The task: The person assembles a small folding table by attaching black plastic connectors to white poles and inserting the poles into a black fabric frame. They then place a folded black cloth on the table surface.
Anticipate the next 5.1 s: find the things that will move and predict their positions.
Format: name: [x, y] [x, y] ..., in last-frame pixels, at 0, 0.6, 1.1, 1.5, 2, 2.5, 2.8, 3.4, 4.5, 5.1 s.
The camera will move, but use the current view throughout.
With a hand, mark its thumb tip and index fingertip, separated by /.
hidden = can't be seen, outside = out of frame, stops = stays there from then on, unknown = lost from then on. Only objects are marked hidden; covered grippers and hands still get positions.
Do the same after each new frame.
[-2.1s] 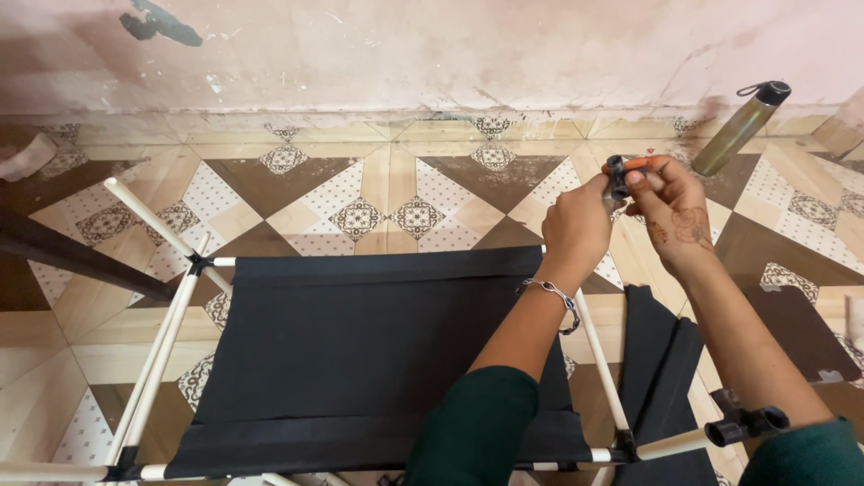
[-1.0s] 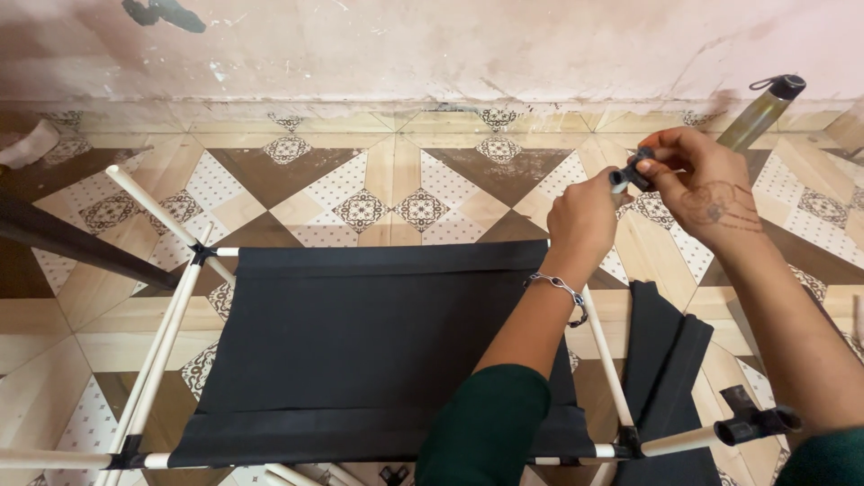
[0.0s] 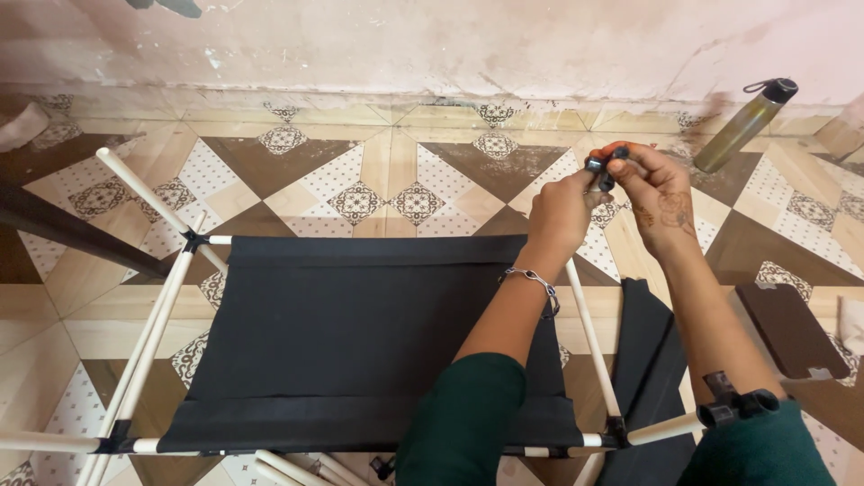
left hand: [611, 195]/[599, 188] [611, 195]/[599, 187] [611, 197]/[598, 191] [609, 197]/[598, 191] [605, 194]/[597, 189] [601, 192]/[590, 186] [591, 191]/[589, 187] [599, 237]/[587, 205] outside outside/[372, 473]
right hand: [613, 165]/[605, 154] [615, 162]/[608, 154] [615, 165]/[604, 160] [620, 166]/[604, 161] [621, 164]/[605, 159] [617, 163]/[600, 155] [622, 168]/[597, 157] [756, 330]/[691, 297] outside/[446, 470] outside/[389, 472]

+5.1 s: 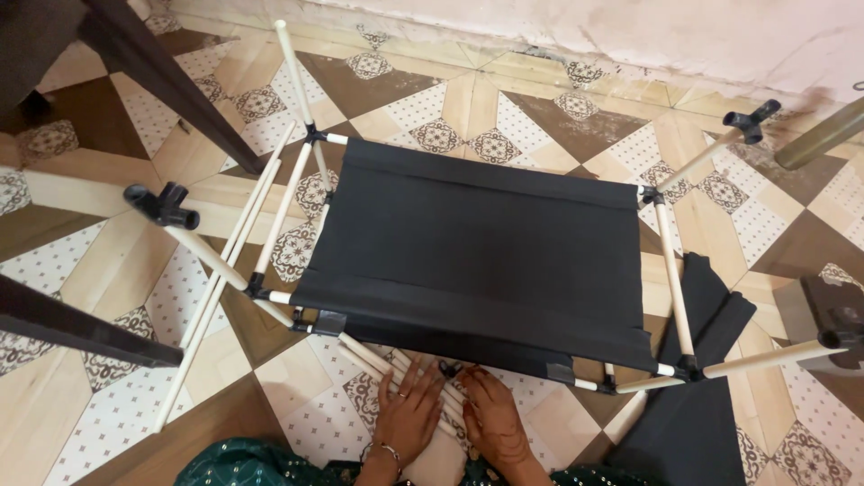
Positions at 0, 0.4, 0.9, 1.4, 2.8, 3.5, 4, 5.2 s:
black plastic connector: [450, 369] [450, 369] [450, 369] [450, 369] [435, 366] [419, 388] [421, 392] [428, 402]
left hand: [438, 404]/[441, 378] [441, 403]/[442, 377] [447, 405]/[452, 375] [446, 405]/[450, 385] [426, 392]/[424, 370] [374, 373]/[409, 386] [397, 378]/[427, 376] [422, 390]/[430, 389]
right hand: [471, 404]/[463, 376] [473, 406]/[468, 373] [462, 403]/[465, 362] [464, 397]/[457, 370] [477, 369]/[466, 365] [450, 397]/[444, 389] [430, 418]/[436, 381] [435, 415]/[432, 400]

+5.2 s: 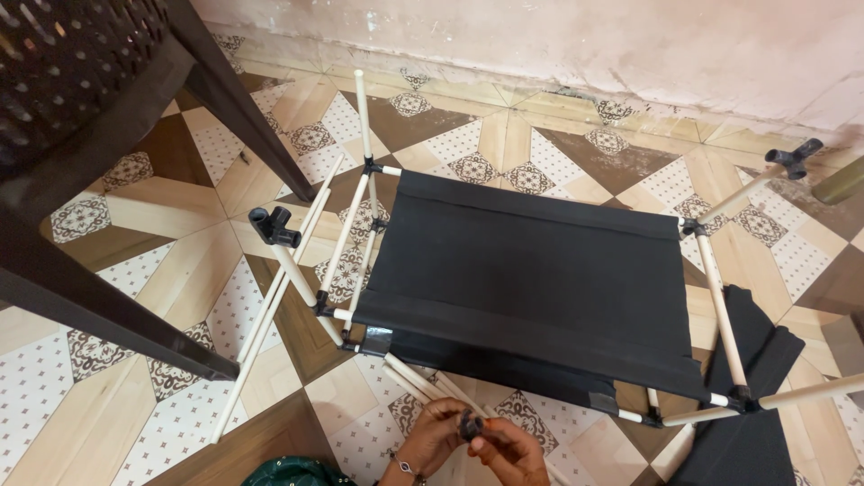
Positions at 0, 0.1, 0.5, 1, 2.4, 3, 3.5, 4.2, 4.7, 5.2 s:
black plastic connector: [470, 427] [468, 431] [472, 430] [480, 435] [354, 61] [338, 68] [339, 71] stops
left hand: [464, 414]/[471, 414] [462, 412]/[469, 409] [467, 410]/[481, 409] [474, 409]/[477, 406] [357, 97]/[342, 80] [347, 93]/[341, 75] [348, 93]/[345, 85] [350, 101]/[351, 93] stops
right hand: [477, 440]/[474, 425] [474, 448]/[474, 432] [475, 448]/[488, 406] [484, 450]/[485, 419] [354, 57]/[354, 47] [339, 64]/[337, 51] [339, 68]/[331, 67] [341, 74]/[333, 74] [340, 81]/[332, 77] [340, 71]/[338, 62]

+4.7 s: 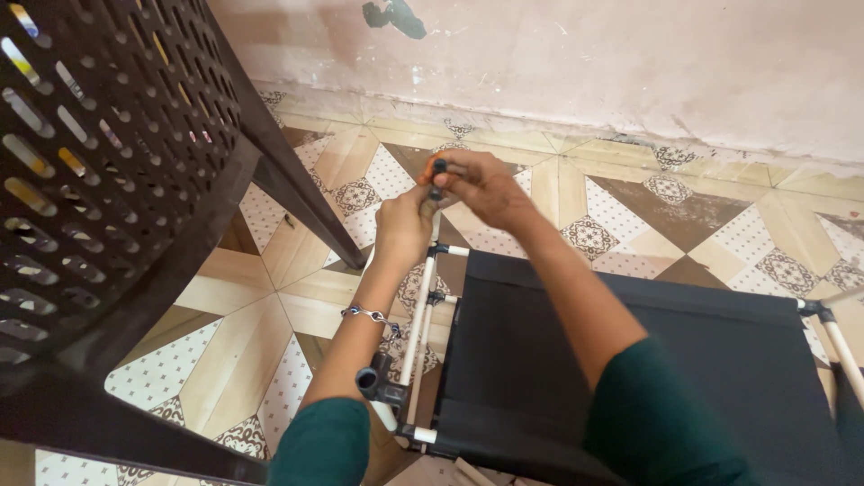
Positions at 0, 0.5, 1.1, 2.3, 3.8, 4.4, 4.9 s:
black plastic connector: [437, 180] [437, 176] [441, 178] [435, 180] [463, 192] stops
left hand: [434, 200]/[438, 189] [438, 195]/[435, 191] [435, 217]/[436, 185] [423, 202]/[432, 184] [803, 208]/[809, 201] outside outside
right hand: [435, 180]/[426, 176] [438, 172]/[435, 162] [449, 177]/[436, 161] [438, 183]/[430, 180] [857, 216]/[836, 172] outside outside

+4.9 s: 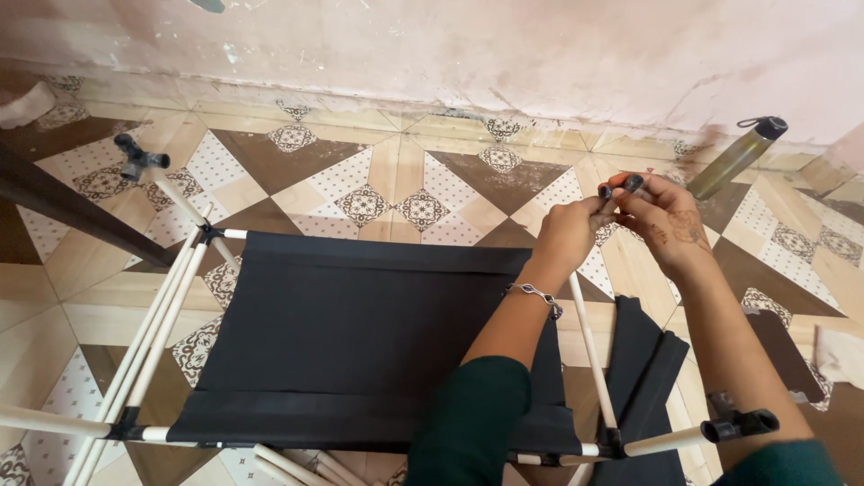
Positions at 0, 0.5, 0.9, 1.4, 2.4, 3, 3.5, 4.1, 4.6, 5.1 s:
bunch of short white poles: [311, 467] [311, 467] [311, 467] [311, 467] [311, 467] [311, 467] outside outside outside outside
left hand: [608, 215]/[606, 209] [600, 214]/[608, 203] [599, 213]/[606, 205] [601, 213]/[605, 203] [599, 227]/[604, 208] [446, 473]/[451, 438] outside/[357, 473] outside outside/[259, 478] outside/[241, 472]
right hand: [619, 193]/[612, 184] [619, 194]/[612, 183] [615, 192]/[613, 182] [624, 201]/[617, 177] [651, 282]/[620, 260] [599, 428]/[593, 446] outside outside stops

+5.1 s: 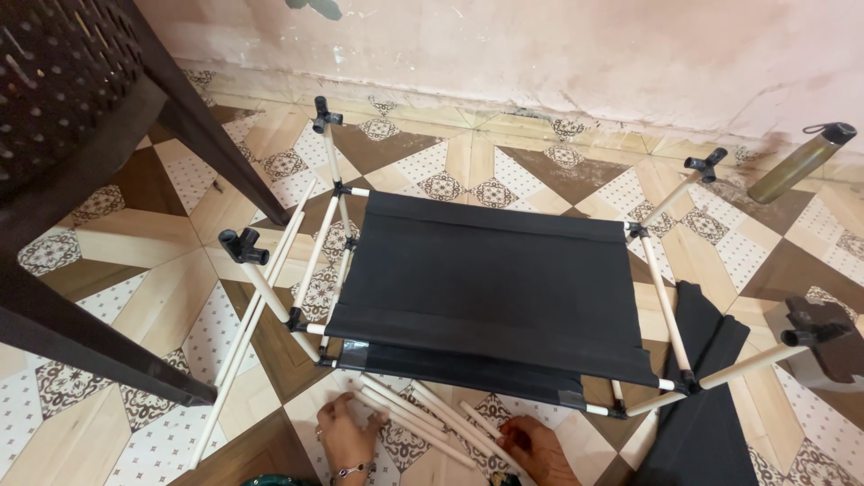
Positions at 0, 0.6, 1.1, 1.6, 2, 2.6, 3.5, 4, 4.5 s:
white pole rack with black fabric shelves: [491, 283] [491, 283] [491, 283] [491, 283] [495, 285] [496, 271] [488, 256] stops
folded black cloth: [702, 398] [702, 398] [702, 398] [702, 398] [702, 398] [702, 398] [692, 401] [676, 395] [745, 396]
bunch of short white poles: [425, 418] [425, 418] [426, 422] [429, 421] [438, 422] [438, 422] [438, 422] [447, 438] [423, 442]
left hand: [384, 417]/[350, 397] [389, 422]/[373, 387] [410, 435]/[404, 406] [438, 429]/[431, 397] [415, 396]/[407, 380] [416, 376]/[409, 357] [418, 394]/[421, 383] [417, 413]/[420, 402] [414, 408]/[418, 398]
right hand: [501, 440]/[506, 433] [497, 440]/[501, 433] [496, 443]/[497, 436] [498, 433]/[501, 433] [522, 403]/[531, 399] [525, 401]/[538, 379] [619, 422]/[657, 417] [656, 414]/[681, 427] [729, 372]/[791, 331]

